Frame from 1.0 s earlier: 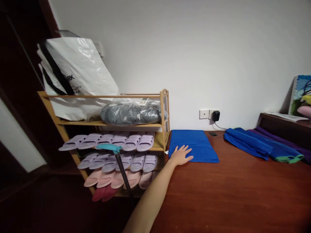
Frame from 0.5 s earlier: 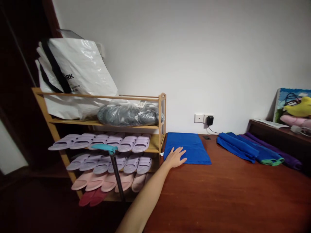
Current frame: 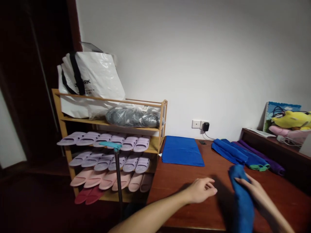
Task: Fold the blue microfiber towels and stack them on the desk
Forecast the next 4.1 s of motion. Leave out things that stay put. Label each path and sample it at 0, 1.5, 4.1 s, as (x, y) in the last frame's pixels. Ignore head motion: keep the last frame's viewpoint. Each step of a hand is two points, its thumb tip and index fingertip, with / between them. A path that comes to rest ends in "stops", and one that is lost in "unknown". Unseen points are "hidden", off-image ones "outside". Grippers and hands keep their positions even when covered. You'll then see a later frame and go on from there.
lighter blue microfiber towel: hidden (203, 191) (213, 211)
left hand: (215, 190)/(215, 183) (196, 195)/(196, 178) (181, 215)/(184, 194)

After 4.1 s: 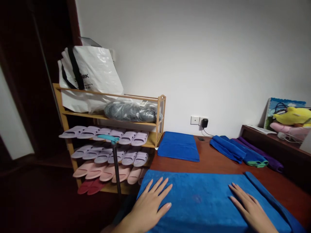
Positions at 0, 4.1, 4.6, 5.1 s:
lighter blue microfiber towel: (204, 203) (200, 181) (213, 186) (213, 186)
left hand: (171, 204)/(175, 185) (163, 171)/(167, 160) (158, 190)/(165, 175) (158, 191)/(165, 174)

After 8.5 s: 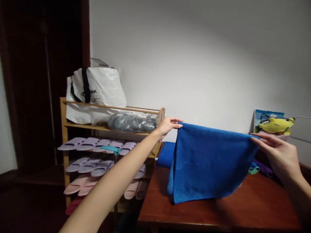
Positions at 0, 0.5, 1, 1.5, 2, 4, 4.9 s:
lighter blue microfiber towel: (209, 162) (203, 170) (198, 164) (196, 164) (201, 180) (182, 179) (180, 181)
left hand: (182, 126)/(183, 122) (172, 127)/(174, 126) (169, 126)/(169, 129) (166, 126)/(163, 129) (154, 122)/(152, 130) (161, 161)/(162, 162) (166, 156)/(169, 154)
right hand: (253, 138)/(254, 134) (243, 135)/(243, 133) (241, 136)/(242, 134) (241, 138)/(241, 137) (259, 146)/(259, 140) (199, 161)/(199, 165) (193, 158)/(194, 158)

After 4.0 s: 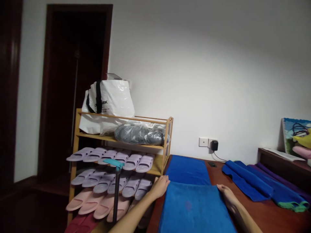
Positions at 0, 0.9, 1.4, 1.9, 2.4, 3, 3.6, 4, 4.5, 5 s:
dark blue folded towel: (188, 171) (188, 171) (188, 171) (188, 171) (190, 173) (190, 186) (192, 196) stops
lighter blue microfiber towel: (195, 210) (193, 212) (196, 229) (196, 229) (193, 216) outside outside outside outside outside
left hand: (169, 180)/(170, 181) (175, 175)/(178, 172) (188, 190)/(185, 180) (189, 202)/(184, 189) (189, 185)/(187, 178) (192, 197)/(187, 188) outside/(178, 218) (171, 217)/(169, 209) (161, 186)/(160, 190) (163, 143)/(161, 146)
right hand: (216, 184)/(217, 190) (209, 179)/(210, 178) (204, 193)/(205, 184) (207, 204)/(209, 195) (201, 184)/(204, 178) (209, 196)/(209, 190) outside/(222, 220) outside (268, 227)/(263, 215) (303, 183)/(289, 173)

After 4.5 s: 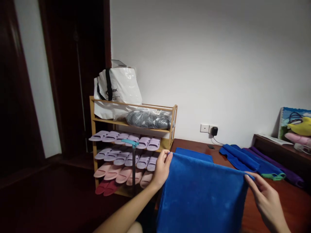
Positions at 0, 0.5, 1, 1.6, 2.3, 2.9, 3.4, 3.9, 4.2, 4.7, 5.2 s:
dark blue folded towel: (194, 155) (194, 155) (194, 155) (194, 155) (194, 155) (195, 197) (192, 200) (196, 187) (193, 174) (193, 165) (193, 164)
lighter blue microfiber towel: (203, 197) (212, 181) (201, 175) (196, 167) (193, 175) (195, 176) (196, 181) (195, 170) (192, 160) (191, 153) (192, 152)
left hand: (172, 154)/(171, 157) (176, 122)/(173, 125) (181, 128)/(177, 132) (180, 132)/(180, 134) (185, 157)/(183, 153) (188, 170)/(188, 163) (185, 194)/(188, 180) (194, 186)/(197, 174) unknown
right hand: (245, 179)/(243, 174) (270, 149)/(265, 145) (228, 139)/(225, 140) (218, 140)/(217, 143) (206, 162)/(207, 158) (205, 175)/(206, 169) (208, 204)/(204, 187) (200, 187)/(198, 175) (197, 174)/(196, 165) (205, 163)/(204, 157) (237, 178)/(239, 173)

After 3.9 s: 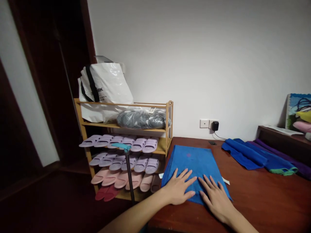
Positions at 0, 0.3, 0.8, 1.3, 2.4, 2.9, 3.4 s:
dark blue folded towel: (194, 201) (192, 181) (192, 168) stops
lighter blue microfiber towel: (194, 173) (191, 160) (190, 152) stops
royal blue microfiber towel: (243, 154) (243, 154) (243, 154) (243, 158) (258, 223) (219, 216) (237, 224)
right hand: (202, 193)/(199, 178) (198, 177)/(196, 166) (206, 163)/(205, 155) (244, 176)/(245, 171) (291, 200)/(285, 188) (235, 212)/(228, 197) (252, 212)/(245, 194)

